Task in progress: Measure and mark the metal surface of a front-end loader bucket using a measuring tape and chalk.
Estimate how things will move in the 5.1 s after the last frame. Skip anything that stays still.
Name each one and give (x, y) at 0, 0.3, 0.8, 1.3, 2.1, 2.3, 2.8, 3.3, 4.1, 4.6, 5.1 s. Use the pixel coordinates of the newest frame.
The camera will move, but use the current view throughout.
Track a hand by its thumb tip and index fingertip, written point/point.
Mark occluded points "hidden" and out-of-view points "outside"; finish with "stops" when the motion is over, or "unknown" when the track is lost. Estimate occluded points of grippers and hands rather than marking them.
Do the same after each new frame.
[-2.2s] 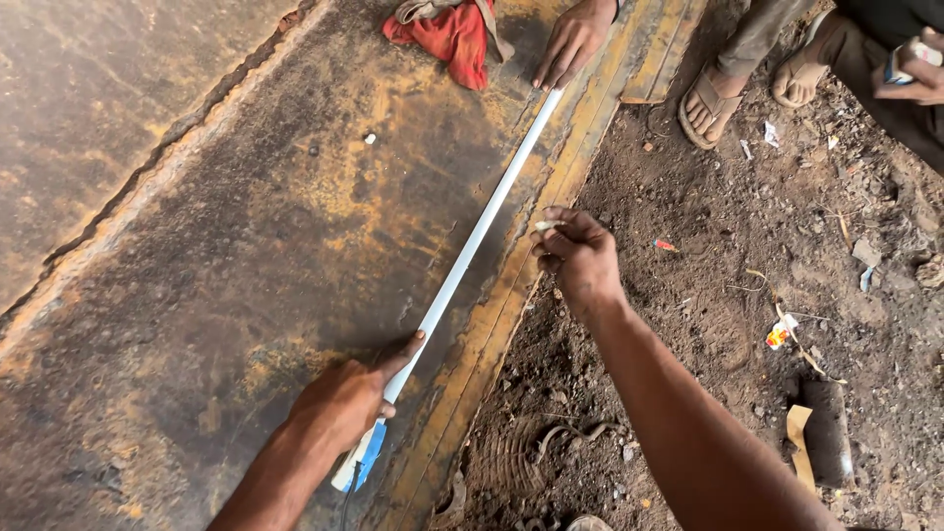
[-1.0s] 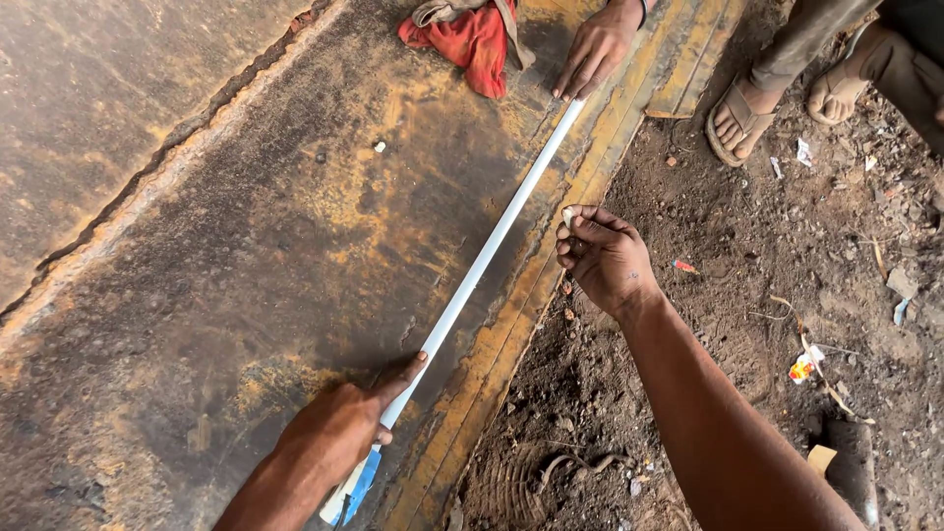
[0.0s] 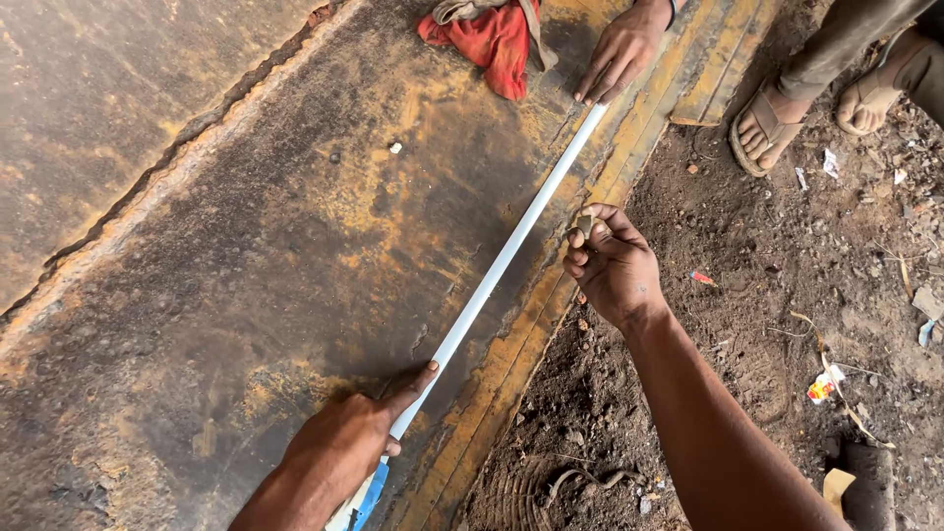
blue tape measure with white blade: (469, 313) (469, 317) (479, 310) (475, 307) (499, 296) (502, 296) (503, 294) (501, 298) (487, 311) (470, 338) (471, 341)
small flat piece of chalk: (584, 226) (580, 219) (617, 168) (626, 151) (639, 125) (635, 124) (623, 124) hidden hidden hidden hidden
left hand: (378, 450)/(420, 384) (377, 451)/(423, 377) (366, 456)/(423, 379) (384, 462)/(426, 385) (395, 465)/(430, 394) (405, 467)/(430, 398) (426, 476)/(428, 396) (411, 471)/(430, 400) (389, 457)/(440, 386) (375, 454)/(436, 386) (375, 451)/(441, 386)
right hand: (596, 219)/(586, 212) (589, 220)/(580, 212) (603, 182)/(599, 167) (479, 186)/(485, 191) (625, 137)/(626, 124) (625, 134)/(625, 123) (618, 133)/(618, 127) (610, 138)/(618, 139) (580, 173)/(589, 175) (562, 212)/(567, 218) (535, 268)/(538, 271)

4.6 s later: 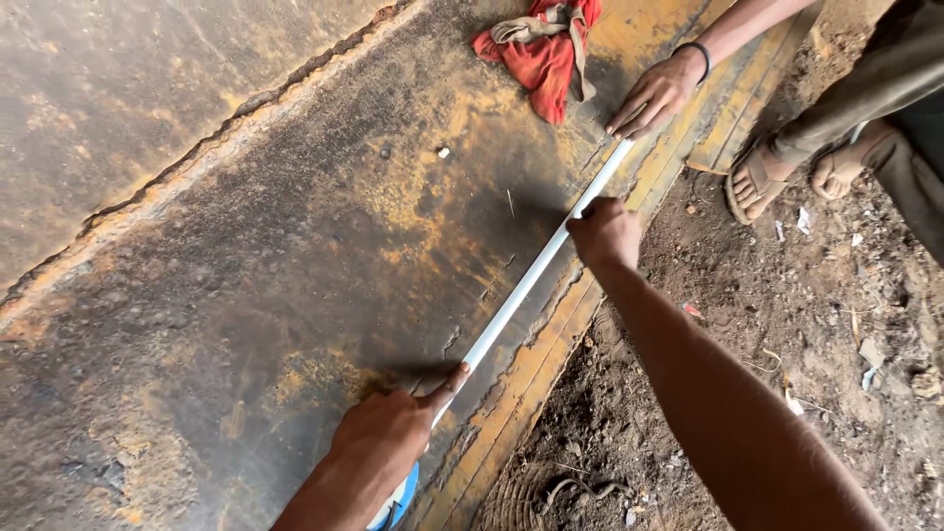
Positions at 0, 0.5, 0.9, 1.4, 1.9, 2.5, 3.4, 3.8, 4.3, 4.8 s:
blue tape measure with white blade: (494, 327) (497, 330) (500, 329) (497, 332) (494, 327) (495, 331) (458, 283) (371, 450) outside outside
small flat piece of chalk: hidden hidden hidden (598, 282) (535, 302) (610, 274) (561, 409) (358, 484) outside outside
left hand: (394, 430)/(457, 370) (396, 427)/(463, 371) (407, 422)/(445, 384) (417, 430)/(435, 395) (397, 425)/(447, 373) (397, 421)/(430, 374) (426, 334)/(402, 340) outside outside outside
right hand: (577, 223)/(581, 229) (550, 271)/(552, 274) (509, 326)/(515, 326) (587, 289)/(585, 282) (531, 311)/(527, 302) (606, 277)/(602, 272) (577, 428)/(553, 397) (366, 495)/(368, 476) outside outside

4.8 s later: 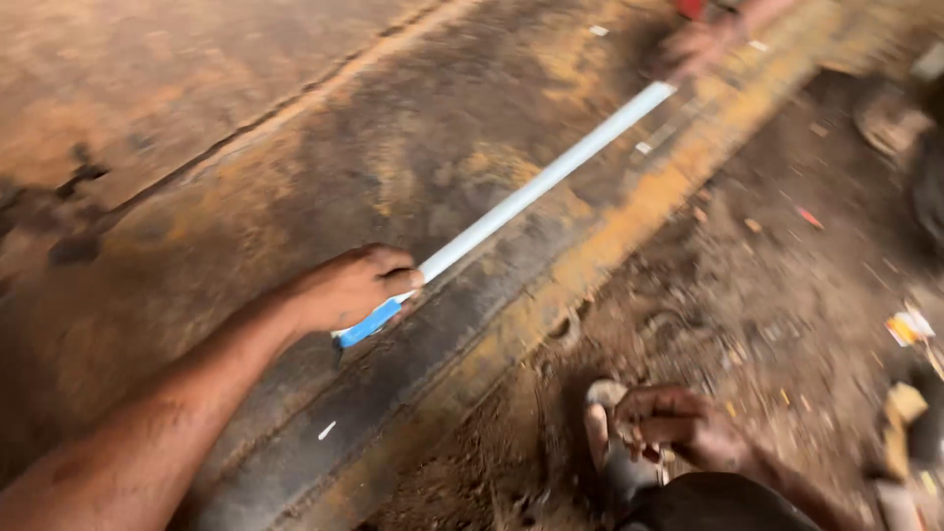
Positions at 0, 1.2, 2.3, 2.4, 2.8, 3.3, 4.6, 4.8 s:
blue tape measure with white blade: (494, 221) (458, 288) (477, 286) (474, 284) (464, 274) (472, 279) (493, 281) (499, 291)
small flat piece of chalk: (627, 432) hidden (529, 470) (526, 472) (535, 469) (534, 474) hidden hidden
left hand: (423, 279)/(407, 305) (343, 373)/(319, 407) (329, 430)/(310, 423) (326, 423)/(309, 418) (315, 406)/(286, 434) (323, 418)/(284, 421) (312, 428)/(281, 445) (343, 435)/(309, 444)
right hand: (644, 428)/(621, 412) (531, 497)/(524, 499) (535, 469)/(529, 472) (531, 469)/(525, 476) (545, 464)/(536, 470) (542, 469)/(533, 472) (588, 270)/(579, 247) (574, 265)/(569, 252)

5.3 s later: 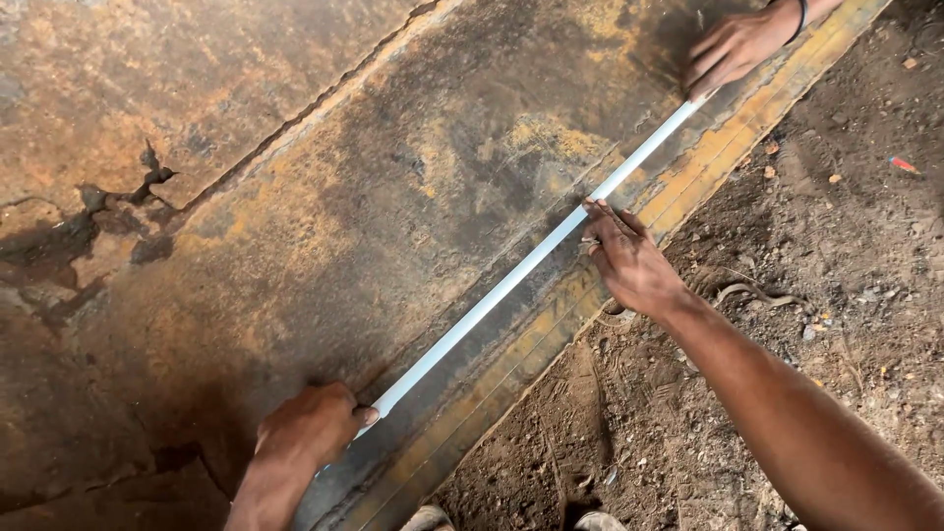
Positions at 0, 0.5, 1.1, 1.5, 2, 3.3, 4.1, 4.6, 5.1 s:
blue tape measure with white blade: (519, 273) (524, 276) (511, 285) (524, 260) (527, 254) (500, 293) (512, 266) stops
small flat piece of chalk: (590, 240) (600, 242) (591, 248) (555, 274) (551, 272) hidden (704, 113) hidden hidden
left hand: (375, 414)/(346, 436) (379, 414)/(342, 441) (378, 409)/(346, 432) (383, 403)/(344, 422) (352, 429)/(357, 360) (357, 382)/(460, 335) (409, 395)/(457, 329) (419, 392)/(458, 326) (414, 377)/(461, 327)
right hand: (600, 245)/(593, 250) (615, 246)/(602, 221) (604, 251)/(590, 222) (563, 274)/(556, 267) (577, 266)/(544, 241) (646, 210)/(642, 193) (698, 122)/(698, 116) (696, 110)/(694, 112) (698, 104)/(698, 115)

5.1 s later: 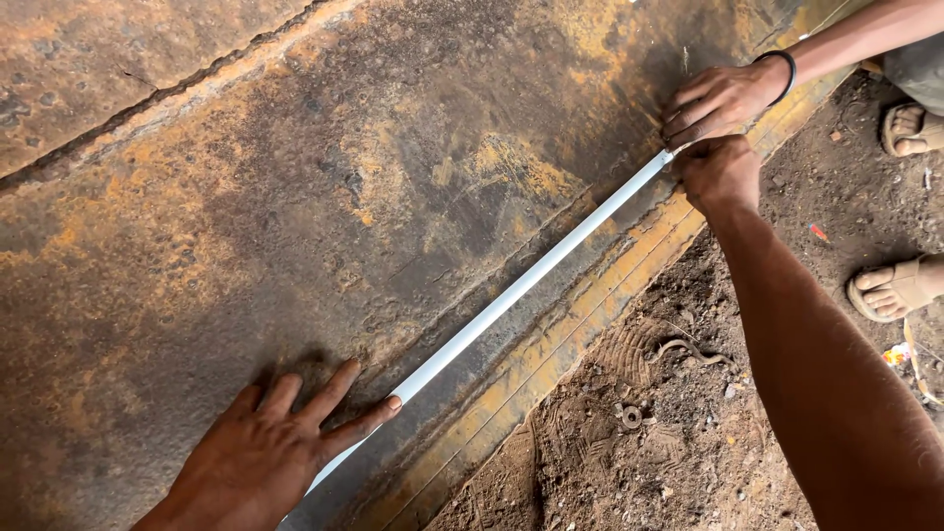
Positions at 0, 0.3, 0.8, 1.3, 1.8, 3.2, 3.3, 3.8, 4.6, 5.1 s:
blue tape measure with white blade: (475, 327) (490, 315) (461, 338) (475, 326) (486, 321) (476, 335) (479, 332) (471, 345) (467, 337) (484, 341)
small flat piece of chalk: hidden hidden (640, 205) (609, 224) hidden hidden hidden (457, 349) hidden hidden
left hand: (318, 484)/(393, 403) (255, 449)/(396, 399) (254, 437)/(401, 398) (255, 433)/(405, 392) (269, 455)/(408, 394) (298, 473)/(403, 390) (285, 475)/(404, 387) (294, 469)/(409, 391) (313, 487)/(400, 393) (275, 457)/(403, 389)
right hand: (690, 158)/(686, 168) (683, 156)/(706, 178) (661, 176)/(673, 202) (631, 204)/(634, 230) (607, 228)/(610, 249) (489, 320)/(490, 317) (493, 322)/(489, 324) (457, 365)/(455, 366) (370, 456)/(366, 440) (412, 425)/(423, 421)

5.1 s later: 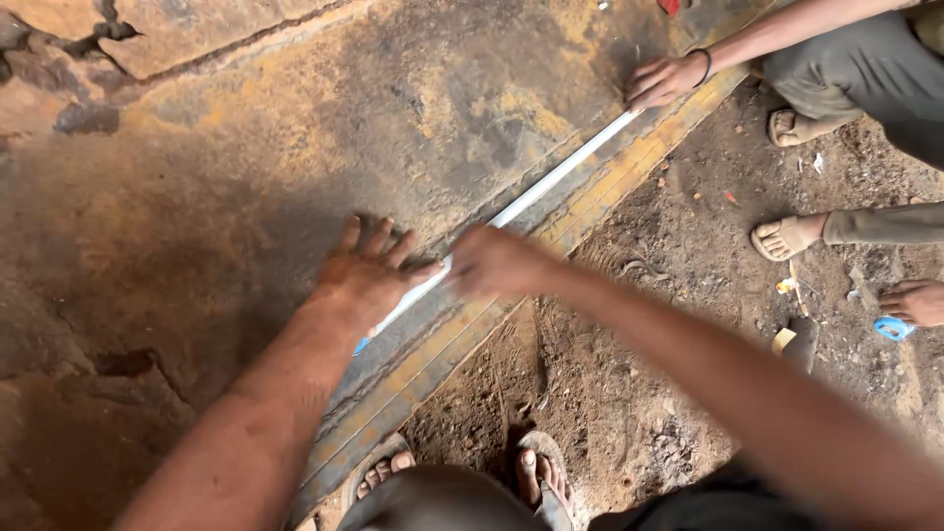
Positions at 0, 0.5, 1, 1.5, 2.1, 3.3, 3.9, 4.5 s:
blue tape measure with white blade: (501, 220) (491, 212) (485, 192) (511, 291) (388, 440) (370, 303) (344, 302) (351, 306)
small flat piece of chalk: hidden (642, 289) (569, 237) hidden hidden hidden hidden hidden
left hand: (347, 309)/(439, 267) (356, 311)/(352, 309) (390, 308)/(373, 326) (486, 459)/(452, 442) (439, 523)/(403, 477) (203, 426)/(162, 436) (154, 380)/(151, 373) (186, 404)/(180, 385)
right hand: (450, 284)/(457, 286) (651, 284)/(638, 278) (579, 226)/(567, 234) (530, 179)/(509, 221) (410, 485)/(362, 479) (459, 238)/(465, 229) (395, 267)/(395, 247) (397, 270)/(407, 253)

